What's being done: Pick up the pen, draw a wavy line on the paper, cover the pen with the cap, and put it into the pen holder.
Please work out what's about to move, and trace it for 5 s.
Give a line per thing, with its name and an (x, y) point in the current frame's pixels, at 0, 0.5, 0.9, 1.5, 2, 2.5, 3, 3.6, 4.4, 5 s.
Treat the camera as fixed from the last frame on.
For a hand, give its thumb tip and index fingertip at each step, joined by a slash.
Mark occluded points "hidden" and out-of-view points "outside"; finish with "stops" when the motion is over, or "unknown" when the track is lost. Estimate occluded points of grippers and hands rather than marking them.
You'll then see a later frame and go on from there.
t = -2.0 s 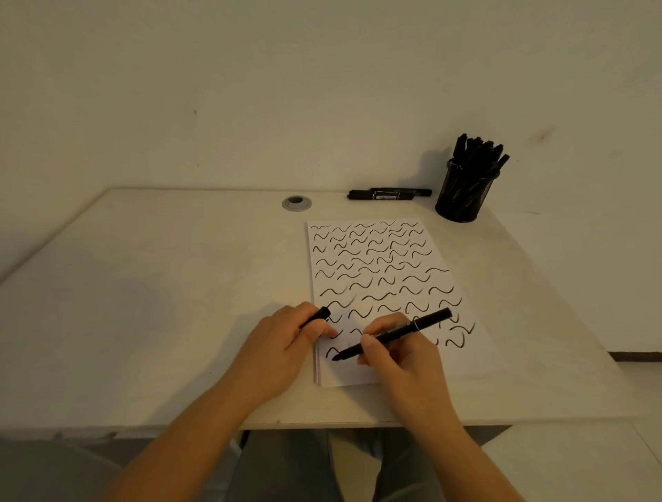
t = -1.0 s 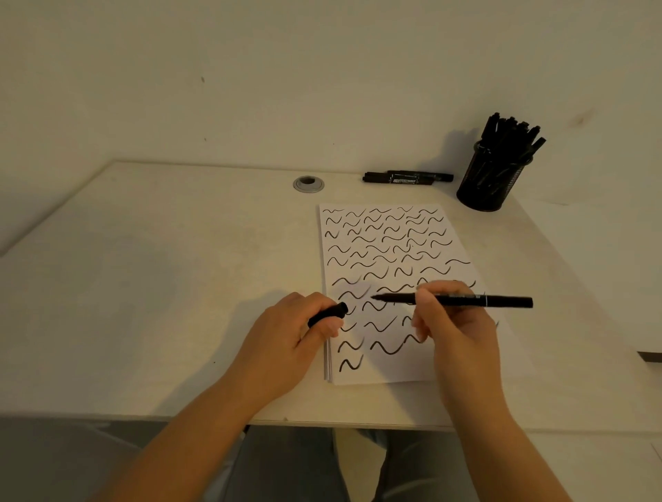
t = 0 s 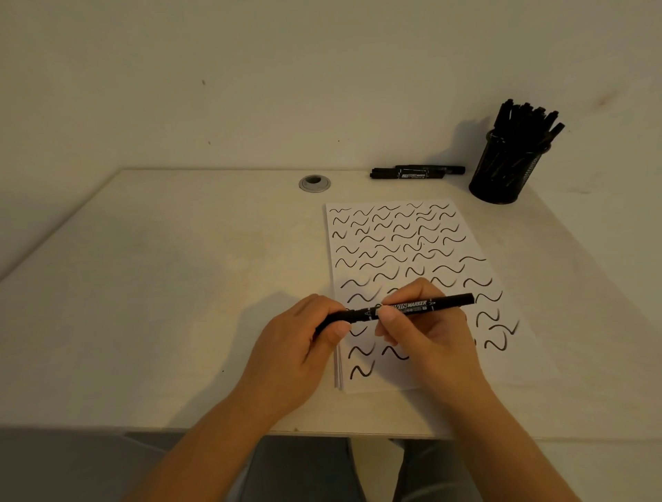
black marker pen: (403, 307) (403, 310) (399, 307) (433, 223) (517, 143) (543, 94) (510, 121) hidden hidden hidden
black marker pen: (407, 175) (407, 175) (407, 175) (407, 175) (407, 175) (409, 178) (407, 182) (424, 132) (502, 284) (461, 358)
black marker cap: (341, 317) (348, 321) (348, 316) (404, 213) hidden hidden hidden hidden hidden hidden
left hand: (354, 319)/(353, 320) (354, 322)/(352, 328) (353, 319)/(357, 327) (419, 211)/(413, 212) (425, 155)/(419, 159) (395, 171)/(391, 168) (393, 174)/(388, 175) (399, 144)/(403, 153) (386, 321)/(376, 366) (379, 322)/(380, 337)
right hand: (379, 312)/(379, 309) (377, 318)/(380, 313) (375, 316)/(376, 309) (429, 220)/(424, 211) (507, 138)/(521, 116) (543, 85)/(563, 43) (510, 113)/(506, 103) (509, 127)/(505, 114) (495, 269)/(469, 291) (412, 358)/(418, 367)

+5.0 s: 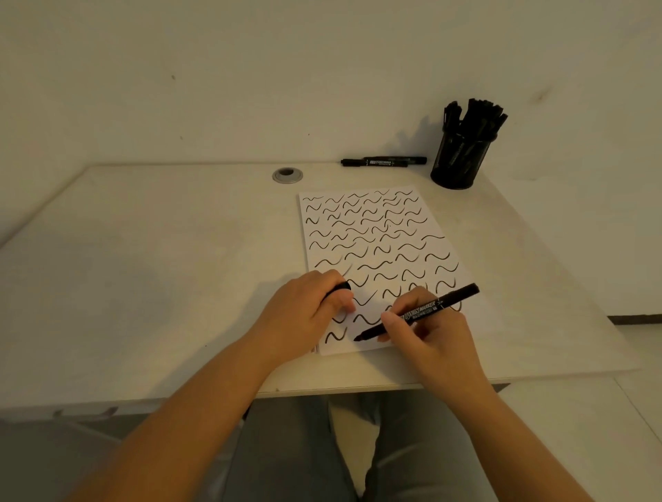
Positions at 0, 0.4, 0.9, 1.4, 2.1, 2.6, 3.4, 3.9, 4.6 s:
black marker pen: (419, 312) (455, 308) (436, 242) (420, 255) (388, 269) (387, 272) (389, 239) (462, 147) (492, 91)
black marker cap: (340, 288) (340, 290) (331, 272) (338, 278) (341, 282) (343, 285) (361, 220) hidden hidden
left hand: (349, 287)/(351, 302) (351, 288)/(353, 302) (338, 277)/(338, 273) (343, 283)/(344, 285) (349, 285)/(348, 289) (349, 289)/(352, 298) (377, 223)/(369, 215) (387, 160)/(384, 151) (366, 161)/(360, 158)
right hand: (378, 314)/(382, 320) (411, 298)/(413, 313) (417, 229)/(408, 241) (408, 245)/(400, 253) (367, 271)/(365, 274) (366, 276)/(362, 276) (374, 252)/(374, 236) (456, 138)/(468, 96) (489, 83)/(508, 48)

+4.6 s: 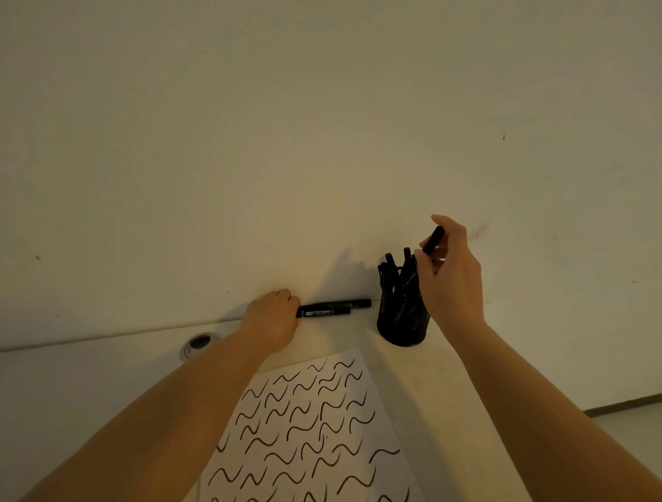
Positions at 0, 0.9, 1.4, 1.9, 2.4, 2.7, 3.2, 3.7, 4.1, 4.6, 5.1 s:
black marker pen: (318, 312) (334, 300) outside outside outside outside outside outside outside outside outside
left hand: (299, 313)/(294, 305) (314, 314)/(309, 315) outside outside outside outside outside outside outside outside outside
right hand: (419, 248)/(431, 215) (389, 295)/(384, 291) outside outside outside outside outside outside outside outside outside/(352, 501)

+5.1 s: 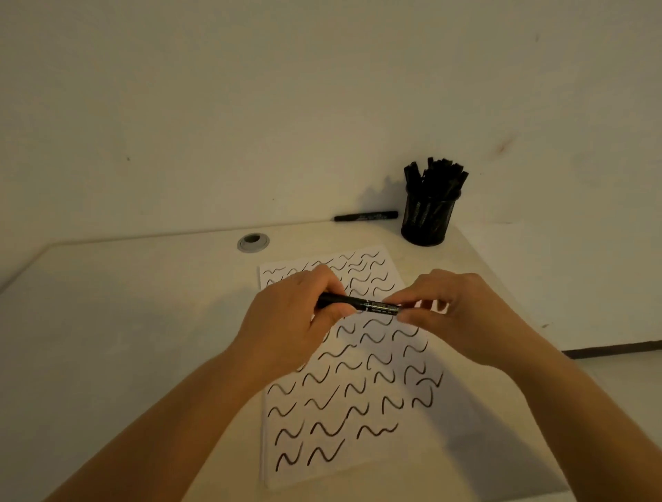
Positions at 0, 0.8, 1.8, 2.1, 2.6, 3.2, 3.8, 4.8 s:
black marker pen: (374, 306) (471, 141) (438, 176) hidden hidden hidden hidden hidden
thick black marker pen: (366, 216) (366, 216) (365, 204) (365, 188) (391, 271) (425, 344) (474, 334) (527, 378)
black marker cap: hidden hidden hidden hidden hidden hidden (325, 346) (374, 379)
left hand: (353, 305)/(346, 298) (361, 210)/(360, 198) (352, 206)/(346, 208) (348, 192)/(344, 191) (369, 283)/(373, 275) (373, 366)/(358, 372) (323, 343)/(328, 378) (385, 384)/(384, 378)
right hand: (393, 313)/(376, 300) (462, 142)/(493, 92) (432, 177)/(435, 168) (435, 188)/(443, 165) (403, 248)/(379, 264) (400, 324)/(407, 357) (439, 330)/(433, 337) (478, 365)/(488, 385)

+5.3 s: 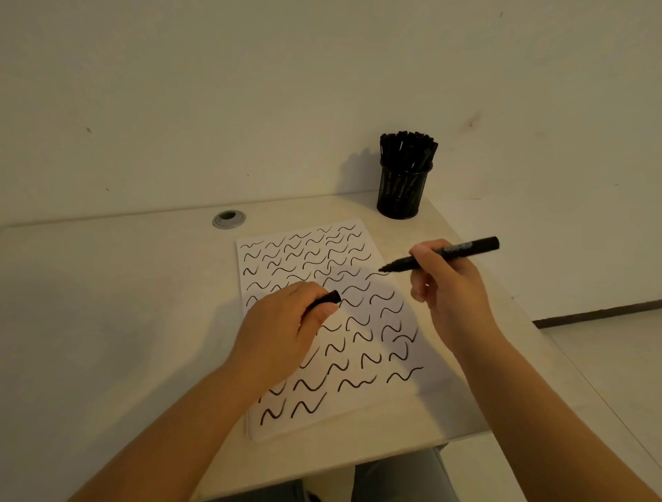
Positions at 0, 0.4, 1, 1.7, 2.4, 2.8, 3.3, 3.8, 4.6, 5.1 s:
thick black marker pen: (441, 256) (401, 259) (382, 284) (399, 286) (402, 293) (356, 274) (398, 223) (467, 139) (446, 145) (430, 154)
black marker cap: (327, 300) (326, 286) (328, 298) hidden hidden hidden hidden hidden hidden hidden
left hand: (335, 297)/(330, 302) (333, 286)/(333, 280) (346, 294)/(345, 294) (354, 295)/(350, 319) (353, 298)/(346, 334) (320, 273)/(324, 296) (409, 199)/(385, 209) (404, 186)/(374, 160) (430, 172)/(401, 150) (427, 171)/(402, 152)
right hand: (412, 247)/(413, 256) (393, 237)/(375, 255) (370, 264)/(361, 286) (378, 272)/(374, 294) (375, 282)/(372, 307) (385, 255)/(387, 271) (383, 240)/(387, 228) (457, 133)/(496, 91) (439, 143)/(458, 119) (435, 161)/(432, 142)

